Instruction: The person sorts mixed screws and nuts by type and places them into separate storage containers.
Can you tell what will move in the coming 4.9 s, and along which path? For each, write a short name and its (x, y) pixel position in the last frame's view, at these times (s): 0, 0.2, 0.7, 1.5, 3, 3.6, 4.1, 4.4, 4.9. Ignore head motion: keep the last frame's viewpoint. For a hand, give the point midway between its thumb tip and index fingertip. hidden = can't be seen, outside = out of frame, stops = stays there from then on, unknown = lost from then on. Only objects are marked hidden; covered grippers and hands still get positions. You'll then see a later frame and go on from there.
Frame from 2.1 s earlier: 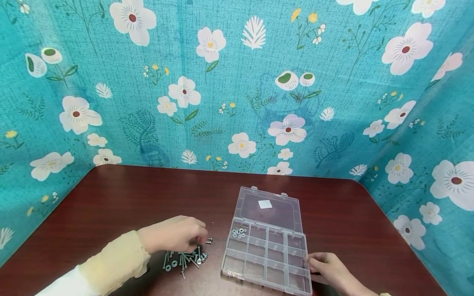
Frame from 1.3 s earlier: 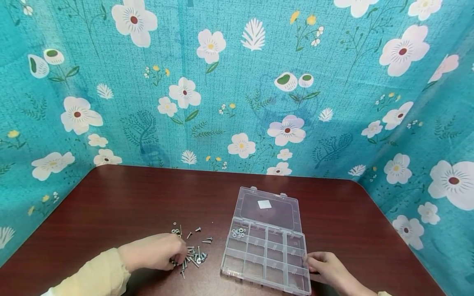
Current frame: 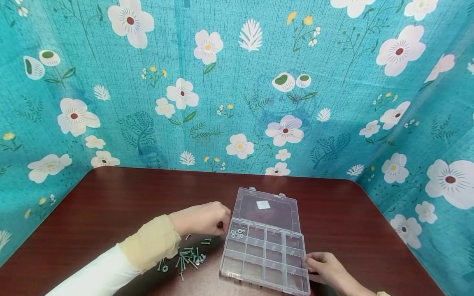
silver hex nut: (165, 268) (165, 268) (165, 268) (165, 268) (176, 260) (222, 228) (240, 226) (237, 230) (237, 230)
left hand: (227, 232) (235, 229) (239, 228) (199, 253) (179, 260) (222, 230) (243, 227) (237, 222) (197, 210)

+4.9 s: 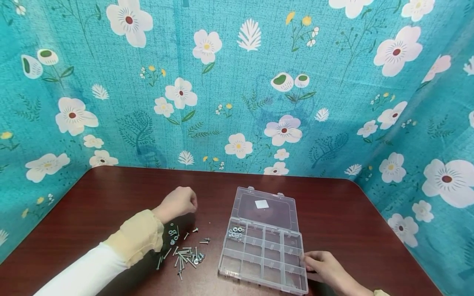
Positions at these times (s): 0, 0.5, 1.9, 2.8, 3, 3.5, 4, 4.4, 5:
small silver nut: (172, 224) (172, 224) (219, 217) (239, 226) hidden hidden hidden hidden hidden
left hand: (196, 210) (176, 221) (221, 215) (239, 227) (231, 229) (198, 230) (180, 231) stops

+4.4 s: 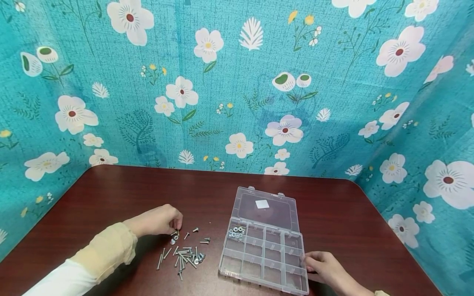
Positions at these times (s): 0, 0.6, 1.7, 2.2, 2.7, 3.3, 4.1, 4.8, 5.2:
silver hex nut: (176, 231) (179, 229) (240, 225) hidden hidden hidden hidden hidden hidden
silver hex nut: (173, 234) (173, 234) (173, 234) (173, 234) (173, 234) (173, 234) (186, 229) (236, 229) hidden
left hand: (180, 232) (182, 229) (240, 226) (219, 223) (189, 226) (175, 231) (188, 229) (237, 227) (236, 229)

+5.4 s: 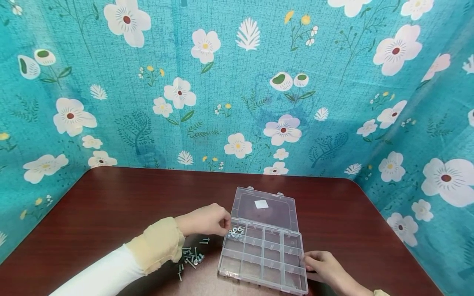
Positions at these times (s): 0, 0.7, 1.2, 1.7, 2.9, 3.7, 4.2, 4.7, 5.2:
silver hex nut: hidden hidden (177, 240) (177, 240) (232, 223) hidden hidden hidden hidden
short silver screw: (206, 238) (206, 238) (206, 238) (206, 238) (206, 238) (206, 238) (208, 241) (208, 239) (224, 233)
left hand: (229, 232) (193, 237) (180, 241) (178, 240) (231, 228) (226, 228) (212, 240) (212, 239) (228, 230)

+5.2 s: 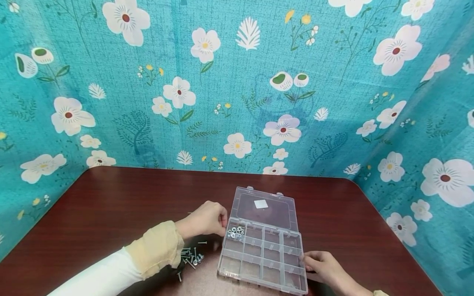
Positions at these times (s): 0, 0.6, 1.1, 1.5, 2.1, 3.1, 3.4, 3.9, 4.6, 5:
short silver screw: (224, 234) (238, 243) hidden hidden hidden hidden hidden hidden hidden hidden
small thin screw: hidden hidden hidden hidden (186, 238) (225, 241) (236, 245) stops
left hand: (227, 231) (240, 241) (226, 236) (199, 235) (191, 239) (228, 239) (237, 244) (221, 232) (176, 229) (175, 232)

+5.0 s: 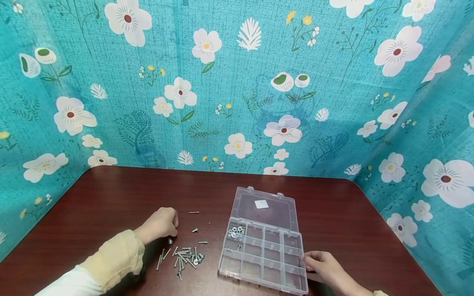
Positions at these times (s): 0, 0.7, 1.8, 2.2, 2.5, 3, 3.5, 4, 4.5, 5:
short wide-head screw: (171, 238) (205, 234) (227, 246) (227, 246) (227, 246) (227, 246) (227, 246) hidden hidden hidden
silver screw: (196, 251) (196, 251) hidden hidden (195, 251) (196, 250) (215, 242) (234, 242) stops
left hand: (176, 232) (207, 230) (217, 248) (200, 251) (195, 252) (196, 251) (216, 243) (236, 242) (230, 244) (208, 252)

